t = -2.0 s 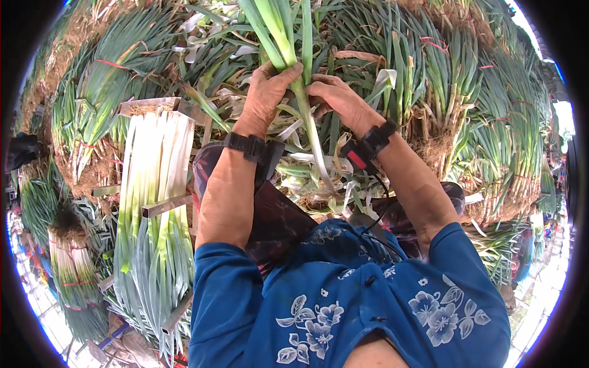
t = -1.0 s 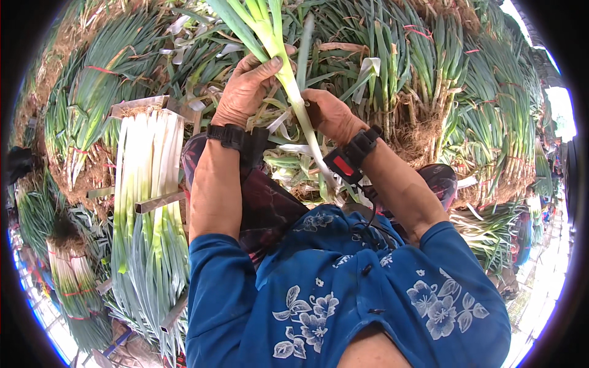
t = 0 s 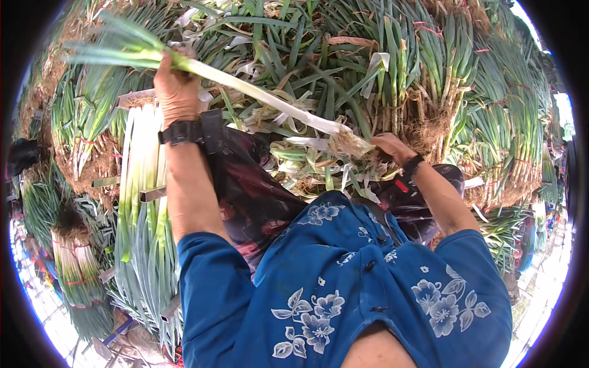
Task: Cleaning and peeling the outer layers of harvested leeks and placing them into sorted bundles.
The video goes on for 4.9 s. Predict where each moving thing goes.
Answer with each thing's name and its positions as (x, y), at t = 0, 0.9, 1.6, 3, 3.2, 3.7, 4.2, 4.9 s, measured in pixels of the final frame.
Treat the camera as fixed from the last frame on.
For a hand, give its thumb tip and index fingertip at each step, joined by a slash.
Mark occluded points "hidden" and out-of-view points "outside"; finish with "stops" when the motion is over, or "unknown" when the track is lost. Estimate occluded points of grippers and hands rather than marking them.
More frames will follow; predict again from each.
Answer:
leek with long white stalk and green leaves: (225, 79) (239, 106) (90, 172) hidden hidden hidden hidden hidden
slender leek with green leaves: hidden hidden hidden (399, 89) (383, 92) (403, 79) (396, 76) (307, 63)
left hand: (158, 51)/(169, 48) (139, 74)/(144, 75) (56, 187)/(58, 190) (84, 194)/(87, 191) (72, 194)/(74, 186) (214, 64)/(219, 58) (365, 63)/(354, 69) (290, 41)/(290, 43)
right hand: (365, 139)/(367, 145) (395, 159)/(368, 167) (404, 119)/(387, 126) (399, 113)/(398, 113) (382, 127)/(388, 128) (405, 98)/(398, 99) (384, 123)/(372, 119) (319, 121)/(311, 122)

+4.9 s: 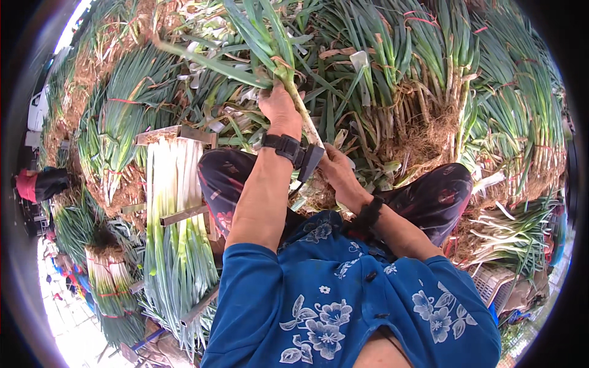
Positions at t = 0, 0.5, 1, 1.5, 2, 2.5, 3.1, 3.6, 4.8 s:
slender leek with green leaves: (294, 94) (325, 94) (277, 107) (305, 109) (261, 117) (258, 121) (255, 123) (254, 125) (243, 118)
left hand: (276, 75)/(277, 75) (201, 115)/(213, 118) (269, 85)/(257, 74) (232, 113)/(229, 115) (238, 85)/(242, 83) (239, 87)/(242, 84) (227, 92)/(236, 88) (209, 96)/(221, 85) (203, 90)/(217, 83)
right hand: (309, 149)/(304, 150) (338, 122)/(325, 128) (313, 171)/(309, 160) (327, 160)/(322, 158) (282, 139)/(283, 133) (251, 110)/(252, 113) (248, 113)/(244, 120) (263, 121)/(257, 129) (243, 129)/(245, 123)

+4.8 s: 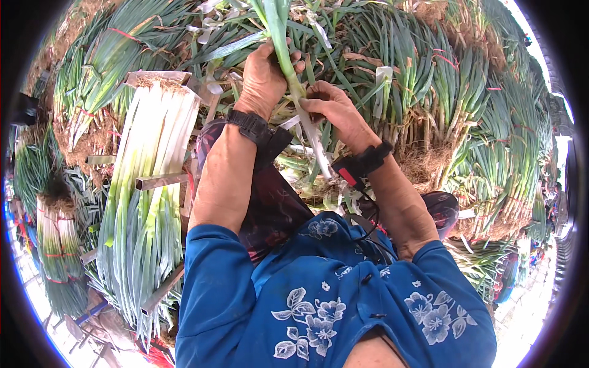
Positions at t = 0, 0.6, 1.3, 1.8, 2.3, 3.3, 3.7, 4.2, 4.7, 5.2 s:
slender leek with green leaves: (295, 89) (292, 100) (285, 91) (312, 100) (298, 69) (298, 71) (290, 72) (284, 65) (314, 59) (328, 65)
left hand: (267, 39)/(286, 39) (254, 37)/(266, 38) (218, 36)/(223, 37) (234, 40)/(240, 43) (254, 19)/(261, 21) (291, 28)/(288, 29) (265, 22)/(258, 29) (248, 27)/(249, 36) (281, 27)/(289, 32) (312, 46)/(313, 39)
right hand: (301, 101)/(300, 96) (343, 98)/(333, 99) (354, 137)/(325, 139) (375, 189)/(371, 197) (421, 55)/(400, 46) (293, 57)/(292, 47) (318, 67)/(321, 64) (422, 97)/(418, 96) (327, 101)/(321, 103) (345, 101)/(324, 105)

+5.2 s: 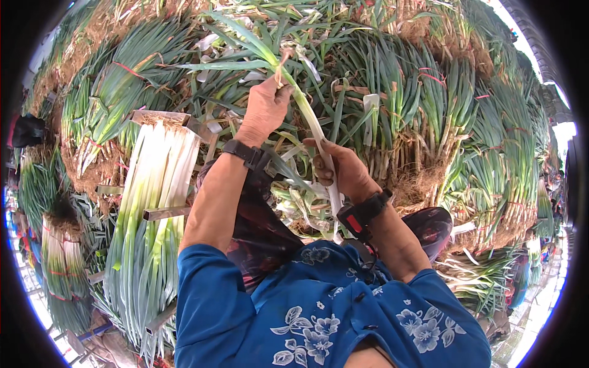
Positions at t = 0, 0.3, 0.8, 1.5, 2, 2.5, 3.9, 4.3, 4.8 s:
slender leek with green leaves: (305, 106) (335, 101) (335, 104) (280, 121) (283, 112) (110, 122) (127, 181) (117, 211) (123, 191)
left hand: (290, 89)/(290, 83) (318, 122)/(320, 123) (305, 118)/(298, 121) (237, 61)/(249, 72) (219, 56)/(232, 63) (39, 141)/(46, 142) (116, 181)/(125, 181) (109, 223)/(106, 221) (117, 222)/(112, 216)
right hand: (323, 138)/(304, 142) (347, 129)/(332, 133) (352, 140)/(341, 142) (383, 135)/(379, 136) (374, 154)/(345, 151) (395, 174)/(388, 161) (353, 190)/(349, 189) (362, 192)/(358, 189) (363, 196)/(359, 193)

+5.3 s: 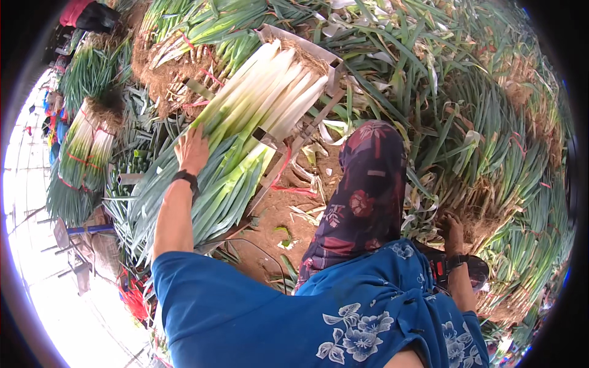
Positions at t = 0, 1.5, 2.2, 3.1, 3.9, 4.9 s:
thick leek with dirty stalk and green leaves: hidden (492, 185) (512, 200) (472, 160) (447, 158) (444, 177)
left hand: (199, 136)/(197, 122) (247, 90)/(236, 84) (506, 187)/(493, 184) (464, 111)/(463, 122) (450, 135)/(447, 144) (439, 144)/(437, 143)
right hand: (446, 211)/(443, 207) (483, 201)/(483, 202) (489, 217)/(483, 211) (477, 218)/(471, 214) (504, 217)/(503, 208) (447, 225)/(437, 217)

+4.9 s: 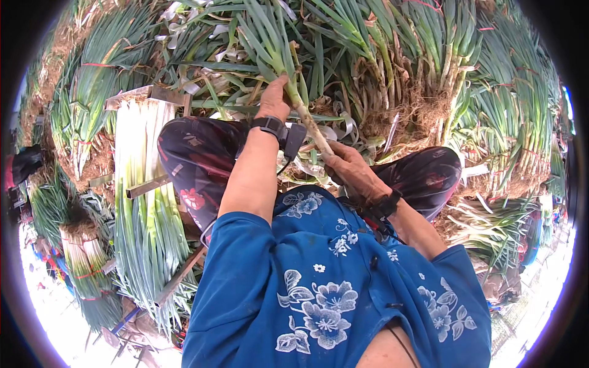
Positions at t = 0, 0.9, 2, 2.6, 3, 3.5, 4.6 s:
thick leek with dirty stalk and green leaves: (297, 101) (238, 66) (221, 55) (228, 59) (208, 66) (192, 75) (229, 71)
left hand: (280, 71)/(281, 70) (213, 21)/(217, 13) (188, 35)/(200, 28) (200, 43)/(207, 38) (191, 34)/(216, 29) (241, 112)/(251, 110) (207, 41)/(211, 37)
right hand: (321, 153)/(312, 148) (242, 64)/(232, 61) (250, 113)/(253, 117) (270, 111)/(271, 112) (252, 124)/(247, 129) (247, 130)/(237, 142) (231, 84)/(231, 91)

